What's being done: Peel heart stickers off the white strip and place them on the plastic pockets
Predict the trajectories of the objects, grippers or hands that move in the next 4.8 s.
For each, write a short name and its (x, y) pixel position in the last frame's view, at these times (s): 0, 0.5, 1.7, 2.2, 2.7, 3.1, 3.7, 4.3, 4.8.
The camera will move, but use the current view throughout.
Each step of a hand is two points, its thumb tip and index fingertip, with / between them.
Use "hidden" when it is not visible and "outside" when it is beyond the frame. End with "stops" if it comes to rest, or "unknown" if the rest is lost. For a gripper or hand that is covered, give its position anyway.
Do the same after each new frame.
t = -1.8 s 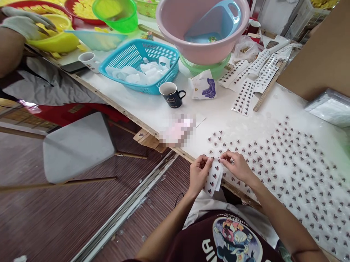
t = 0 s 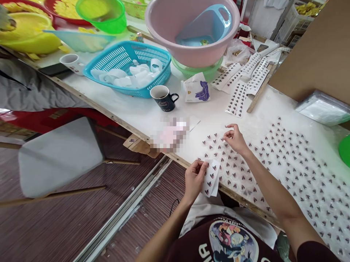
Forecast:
left hand: (207, 163)/(207, 170) (207, 163)/(207, 170) (207, 163)/(206, 171) (207, 162)/(206, 170) (209, 165)/(208, 162) (208, 163)/(206, 171) stops
right hand: (224, 138)/(227, 129) (224, 139)/(220, 130) (222, 133)/(222, 133) (236, 124)/(235, 123) (214, 165)/(216, 165) (213, 165)/(215, 165) (218, 159)/(217, 158) (231, 137)/(236, 129) (229, 138)/(229, 129)

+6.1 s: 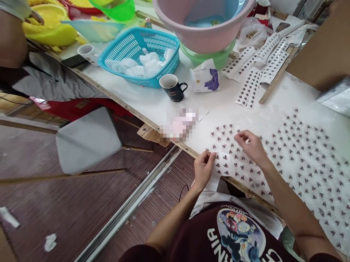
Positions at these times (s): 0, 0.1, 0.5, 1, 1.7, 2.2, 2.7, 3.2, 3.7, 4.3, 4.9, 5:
right hand: (236, 139)/(236, 140) (226, 152)/(227, 150) (223, 155)/(224, 157) (223, 152)/(225, 143) (258, 130)/(264, 122) (255, 132)/(255, 123) (264, 127)/(264, 129) (261, 129)/(261, 129) (255, 140)/(253, 134) (251, 150)/(249, 141) (229, 158)/(228, 151) (223, 158)/(224, 154)

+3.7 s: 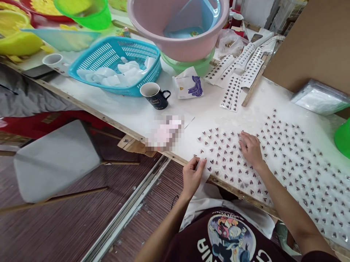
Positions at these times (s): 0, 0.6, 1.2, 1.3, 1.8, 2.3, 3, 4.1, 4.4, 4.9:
white heart sticker strip: (206, 173) (206, 173) (206, 174) (205, 174) (206, 177) (206, 177) (205, 184) (205, 182) (206, 181) (205, 179)
left hand: (205, 160)/(202, 168) (205, 160)/(202, 169) (203, 159)/(201, 170) (203, 160)/(200, 171) (205, 160)/(205, 163) (206, 159)/(205, 163) (205, 161)/(206, 162) (206, 159)/(205, 165) stops
right hand: (241, 141)/(238, 135) (237, 151)/(235, 143) (216, 162)/(215, 155) (210, 163)/(211, 158) (214, 160)/(213, 159) (220, 156)/(219, 154) (209, 158)/(211, 146) (242, 125)/(247, 118) (241, 125)/(244, 118) (240, 127)/(239, 119)

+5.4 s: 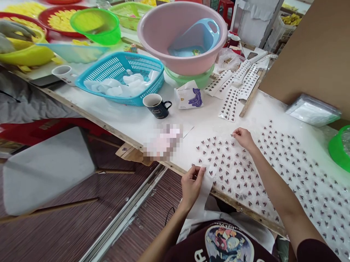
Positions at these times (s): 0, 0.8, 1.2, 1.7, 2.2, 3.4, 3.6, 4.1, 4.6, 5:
white heart sticker strip: (203, 191) (204, 191) (204, 192) (207, 193) (209, 194) stops
right hand: (233, 134)/(233, 135) (233, 137)/(232, 139) (235, 145)/(228, 141) (230, 154)/(226, 152) (211, 170)/(214, 173) (207, 165)/(209, 152) (208, 163)/(211, 153) (226, 134)/(230, 126) (224, 136)/(222, 128) (230, 127)/(230, 127)

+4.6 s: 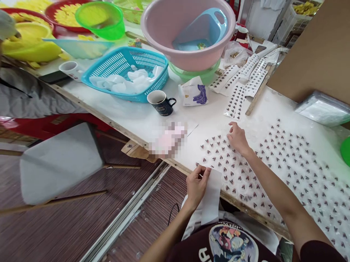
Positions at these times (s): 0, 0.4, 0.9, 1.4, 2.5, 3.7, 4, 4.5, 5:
white heart sticker strip: (212, 195) (212, 196) (212, 196) (222, 190) hidden hidden hidden hidden hidden
white heart sticker strip: (236, 101) (236, 101) (236, 101) (236, 101) (236, 101) (236, 97) (236, 99) (216, 204) (212, 190)
right hand: (229, 135)/(227, 126) (235, 125)/(236, 125) (231, 130)/(231, 128) (223, 168)/(221, 163) (229, 174)/(226, 172) (229, 113)/(225, 113) (232, 106)/(229, 105) (226, 170)/(224, 164) (221, 159)/(221, 160)

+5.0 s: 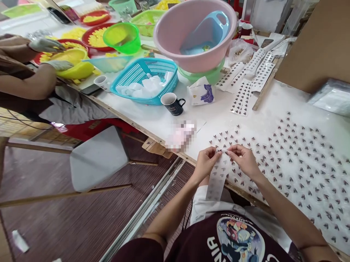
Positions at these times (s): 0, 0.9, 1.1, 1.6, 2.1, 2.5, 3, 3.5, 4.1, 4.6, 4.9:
white heart sticker strip: (218, 177) (209, 176) (208, 177) (206, 181) (211, 178) (210, 175) (210, 169) (212, 173) (214, 165) (214, 160) (214, 160)
left hand: (224, 152)/(220, 157) (217, 155)/(215, 162) (216, 156)/(214, 162) (217, 156)/(217, 162) (218, 156)/(218, 161) (217, 156)/(219, 160) (215, 159)/(216, 151) (215, 156)/(215, 154) (214, 155)/(212, 161) stops
right hand: (227, 151)/(227, 152) (235, 124)/(239, 118) (231, 124)/(235, 118) (231, 125)/(230, 119) (227, 120)/(227, 122) (227, 121)/(225, 119) (213, 164)/(209, 162) (217, 155)/(220, 154) (222, 149)/(223, 151) (218, 143)/(222, 130) (236, 116)/(241, 106)

